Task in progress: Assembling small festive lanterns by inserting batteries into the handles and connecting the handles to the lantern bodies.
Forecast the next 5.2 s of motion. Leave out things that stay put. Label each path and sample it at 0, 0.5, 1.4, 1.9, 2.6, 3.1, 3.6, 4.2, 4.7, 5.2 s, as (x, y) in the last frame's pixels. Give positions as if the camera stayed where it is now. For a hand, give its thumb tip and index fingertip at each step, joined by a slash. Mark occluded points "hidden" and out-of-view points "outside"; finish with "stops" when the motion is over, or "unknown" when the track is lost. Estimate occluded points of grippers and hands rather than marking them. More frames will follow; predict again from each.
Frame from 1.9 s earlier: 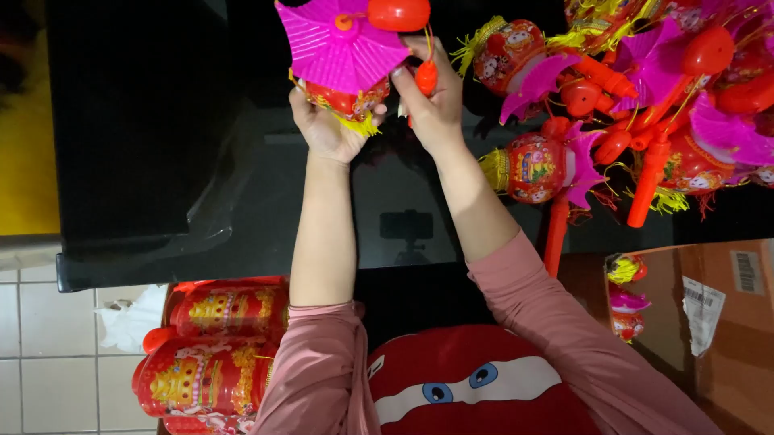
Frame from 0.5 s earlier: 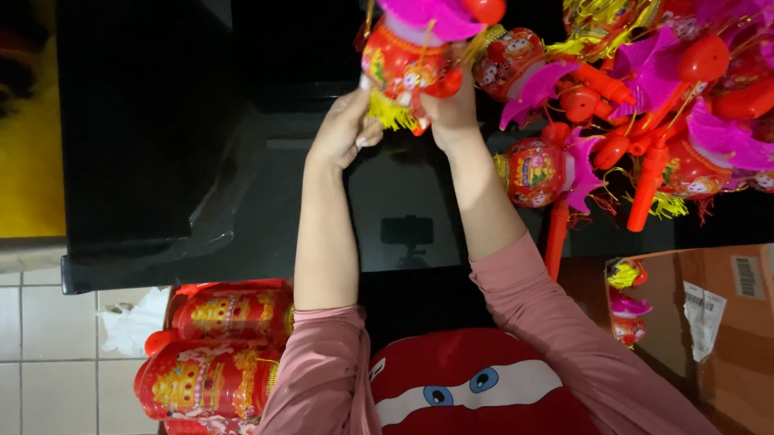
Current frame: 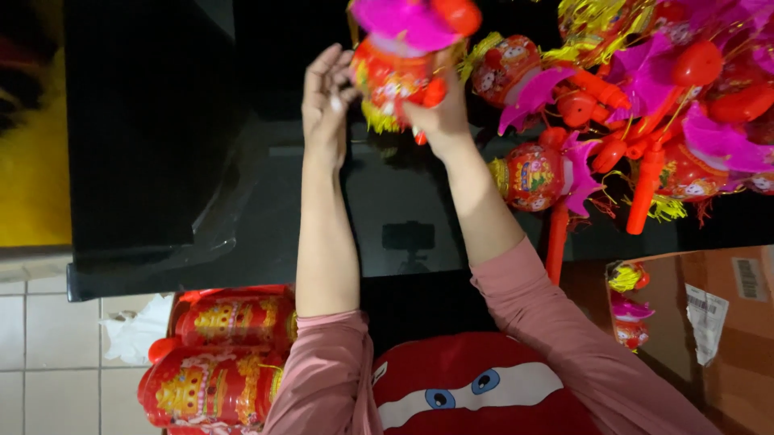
red lantern with pink roof and yellow tassel: (397, 63) (361, 81) (314, 165) stops
red tube lantern handle: (429, 104) (420, 138) (446, 197) (443, 193) (444, 214) (438, 193) (437, 189) (433, 191) (431, 194) (447, 173)
left hand: (338, 99)/(336, 52) (350, 81)/(349, 64) (386, 180)/(383, 177) (442, 174)/(449, 162) (434, 186)/(443, 173) (400, 168)/(410, 152) (393, 168)/(402, 149) (391, 169)/(401, 149) (394, 171)/(404, 153) (388, 164)/(409, 154)
right hand: (391, 102)/(412, 53) (383, 133)/(404, 69) (447, 183)/(427, 181) (448, 184)/(430, 202) (443, 196)/(433, 219) (438, 210)/(443, 190) (450, 206)/(462, 181) (469, 206)/(450, 186) (446, 210)/(439, 191) (449, 198)/(469, 175)

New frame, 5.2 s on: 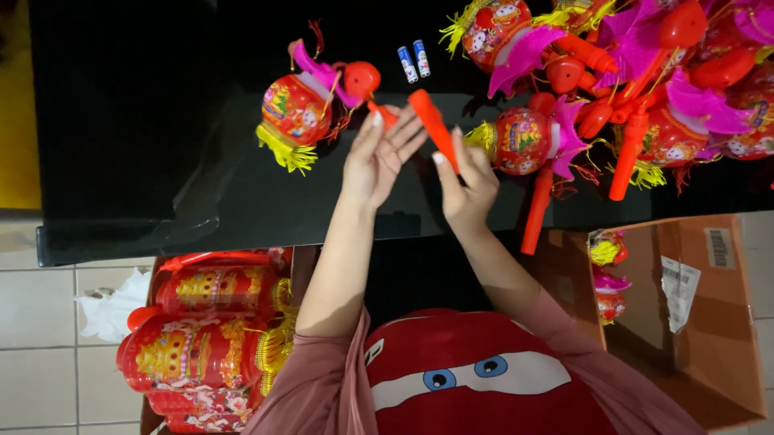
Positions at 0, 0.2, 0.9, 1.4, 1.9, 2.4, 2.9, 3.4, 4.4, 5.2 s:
red lantern with pink roof and yellow tassel: (298, 106) (298, 106) (275, 106) (267, 101) stops
red tube lantern handle: (437, 129) (400, 141) (391, 130) (381, 106) (385, 113) (379, 119) (380, 117) (381, 117) (419, 103) (406, 127)
blue and white battery: (408, 64) (408, 64) (408, 64) (413, 63) (401, 91) hidden hidden hidden hidden hidden
blue and white battery: (421, 58) (421, 58) (421, 58) (421, 58) (421, 58) (430, 50) (424, 75) (410, 86) (451, 67) hidden
left hand: (377, 118)/(398, 109) (380, 116)/(397, 109) (372, 118)/(379, 125) (366, 89)/(359, 109) (369, 93)/(363, 110) (366, 93)/(362, 111) (367, 93)/(363, 109) (367, 93)/(364, 109) (357, 83)/(376, 79) (371, 94)/(378, 84)
right hand: (438, 156)/(458, 131) (398, 168)/(403, 136) (400, 78)/(418, 64) (431, 71)/(431, 58) (415, 91)/(402, 76) (420, 55)/(441, 29) (435, 65)/(428, 53) (426, 81)/(426, 69) (423, 106)/(430, 99) (403, 136)/(413, 118)

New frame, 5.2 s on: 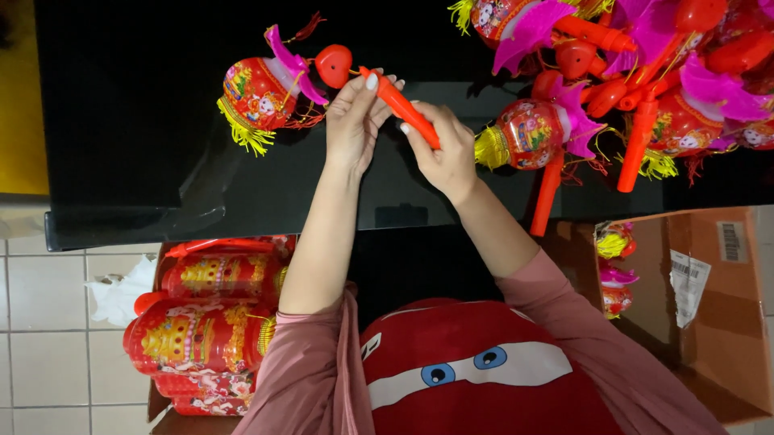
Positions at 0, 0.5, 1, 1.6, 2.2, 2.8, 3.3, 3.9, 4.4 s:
red tube lantern handle: (410, 116) (412, 114) (415, 125) (414, 136) (411, 126) (409, 122) (407, 139) (415, 142) (419, 142)
left hand: (375, 82)/(381, 72) (381, 85)/(387, 74) (382, 93)/(391, 74) (384, 101)/(393, 74) (392, 103)/(387, 92) (388, 97)/(387, 83) (400, 110)/(392, 98) (398, 112)/(397, 95) (398, 116)/(399, 97)
right hand: (407, 125)/(416, 107) (403, 125)/(412, 106) (424, 114)/(392, 123) (416, 116)/(400, 122) (389, 140)/(405, 108) (399, 130)/(405, 110) (401, 125)/(393, 124) (406, 121)/(398, 132) (408, 121)/(399, 133)

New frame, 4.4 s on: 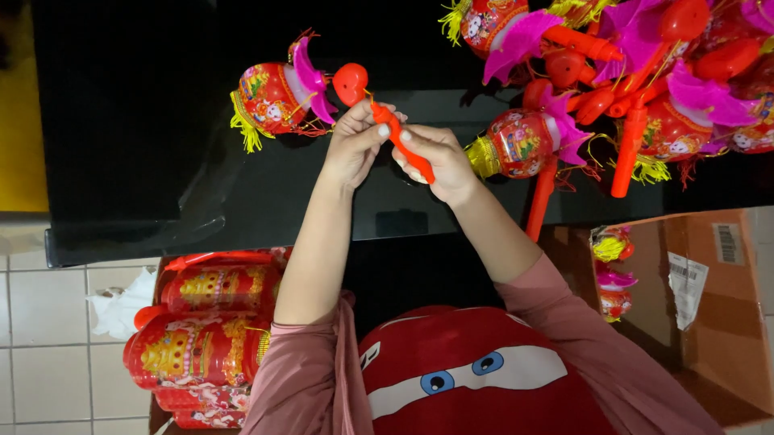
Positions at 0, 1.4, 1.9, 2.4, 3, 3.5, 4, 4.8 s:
red tube lantern handle: (414, 152) (410, 152) (423, 147) (432, 166) (423, 117) (416, 113) (426, 121) (423, 116)
left hand: (392, 127)/(393, 109) (386, 121)/(390, 101) (383, 127)/(392, 109) (388, 142)/(396, 126) (388, 89)/(401, 74) (383, 86)/(394, 71) stops
right hand: (402, 133)/(394, 144) (399, 133)/(387, 133) (433, 161)/(432, 142) (438, 181)/(447, 158) (454, 136)/(440, 125) (445, 126)/(427, 122) (442, 136)/(438, 113) (435, 136)/(440, 116)

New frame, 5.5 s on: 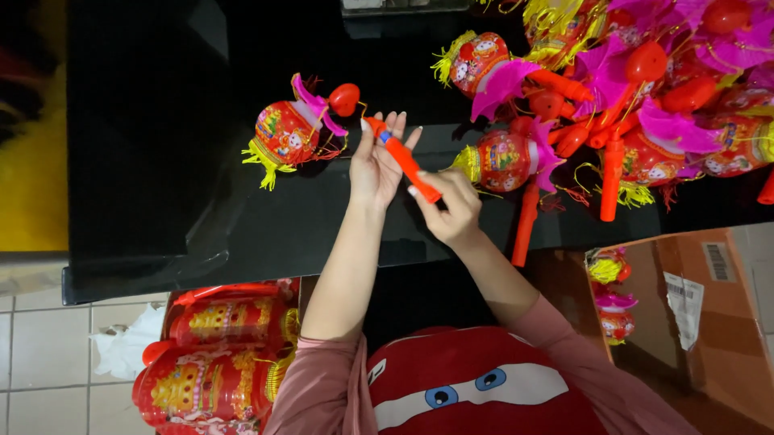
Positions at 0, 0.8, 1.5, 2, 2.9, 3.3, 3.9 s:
red tube lantern handle: (411, 170) (422, 97) (405, 150) (412, 120) (423, 163) (426, 164) (424, 158)
blue and white battery: hidden (366, 164) hidden hidden (385, 114) stops
blue and white battery: (385, 138) (398, 156) (415, 126) (427, 105) stops
left hand: (365, 123)/(380, 115) (382, 124)/(399, 122) (375, 122)/(394, 118) (377, 120)/(388, 111) (382, 123)/(389, 117) (385, 127)/(391, 115) (381, 126)/(385, 113)
right hand: (413, 188)/(418, 173) (432, 71)/(430, 68) (396, 155)/(401, 125) (411, 131)/(417, 94) (417, 165)/(420, 156) (418, 167)/(427, 155) (423, 167)/(431, 159)

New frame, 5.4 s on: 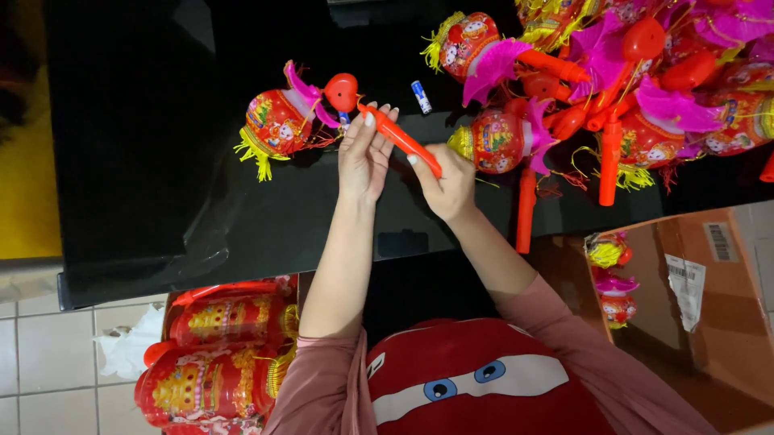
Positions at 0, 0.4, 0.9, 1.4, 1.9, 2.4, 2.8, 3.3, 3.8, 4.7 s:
red lantern with pink roof and yellow tassel: (281, 120) (281, 120) (281, 120) (281, 120) (338, 120) (342, 112) (357, 125) (367, 134) (374, 132) (376, 135)
red tube lantern handle: (412, 147) (410, 148) (415, 151) (412, 150) (429, 154) (426, 148) (430, 156) (429, 160) (432, 159) (436, 157)
left hand: (371, 117)/(374, 104) (377, 119)/(379, 104) (390, 128)/(390, 110) (400, 134)/(400, 113) (365, 152)/(322, 99) (371, 133)/(313, 90) (353, 147)/(342, 110) (377, 182)/(365, 129) (388, 182)/(370, 123) (381, 183)/(377, 133)
right hand: (411, 157)/(418, 154) (405, 159)/(413, 145) (409, 158)/(411, 139) (415, 156)/(409, 144) (440, 129)/(415, 164) (436, 139)/(417, 156) (436, 141)/(413, 150) (436, 152)/(418, 146) (436, 150)/(419, 147) (445, 148)/(419, 155)

